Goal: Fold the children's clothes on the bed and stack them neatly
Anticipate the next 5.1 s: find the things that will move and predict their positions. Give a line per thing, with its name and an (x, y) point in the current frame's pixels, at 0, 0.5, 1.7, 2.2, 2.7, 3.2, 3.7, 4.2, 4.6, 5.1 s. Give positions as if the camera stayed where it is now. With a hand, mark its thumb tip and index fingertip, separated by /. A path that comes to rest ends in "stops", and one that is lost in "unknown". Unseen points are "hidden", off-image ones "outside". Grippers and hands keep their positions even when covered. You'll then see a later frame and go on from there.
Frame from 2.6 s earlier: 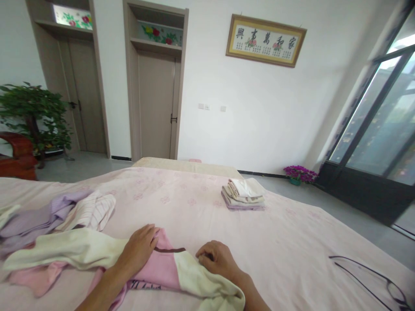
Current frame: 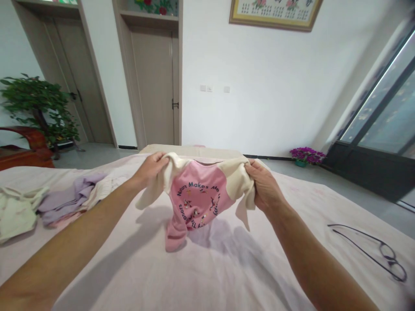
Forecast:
pink child's shirt with cream sleeves: (196, 197) (196, 234) (181, 206) (193, 222) (204, 237) (198, 231) (200, 233) stops
left hand: (171, 159)/(171, 158) (201, 215)/(202, 204) (157, 154)/(167, 159) unknown
right hand: (243, 164)/(240, 165) (199, 204)/(194, 203) (214, 178)/(212, 182) unknown

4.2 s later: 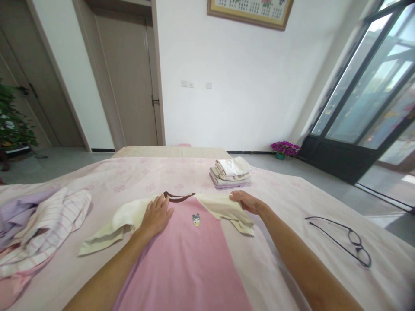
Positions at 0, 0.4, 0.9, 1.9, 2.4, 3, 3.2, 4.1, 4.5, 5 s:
pink child's shirt with cream sleeves: (180, 246) (181, 247) (182, 245) (188, 238) (186, 238) (178, 242) (179, 246) (170, 251) (168, 253) (170, 250)
left hand: (172, 209)/(168, 197) (172, 209)/(168, 197) (171, 203)/(169, 197) (193, 190)/(193, 187) (212, 209)/(210, 198) (205, 251)/(206, 227) (197, 280)/(204, 248) (103, 234)/(108, 216) (75, 226)/(87, 217) (100, 225)/(114, 216)
right hand: (231, 198)/(230, 200) (252, 207)/(251, 204) unknown

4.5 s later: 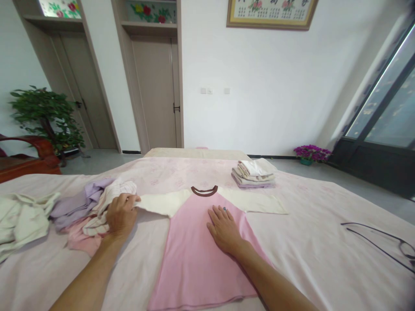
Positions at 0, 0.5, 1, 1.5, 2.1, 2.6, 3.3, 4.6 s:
pink child's shirt with cream sleeves: (202, 238) (203, 237) (204, 235) (204, 235) (205, 237) (206, 237) (207, 240) (221, 241)
left hand: (133, 206)/(139, 200) (149, 208)/(157, 203) (197, 213)/(193, 201) (187, 204)/(182, 194) (169, 202)/(165, 194) unknown

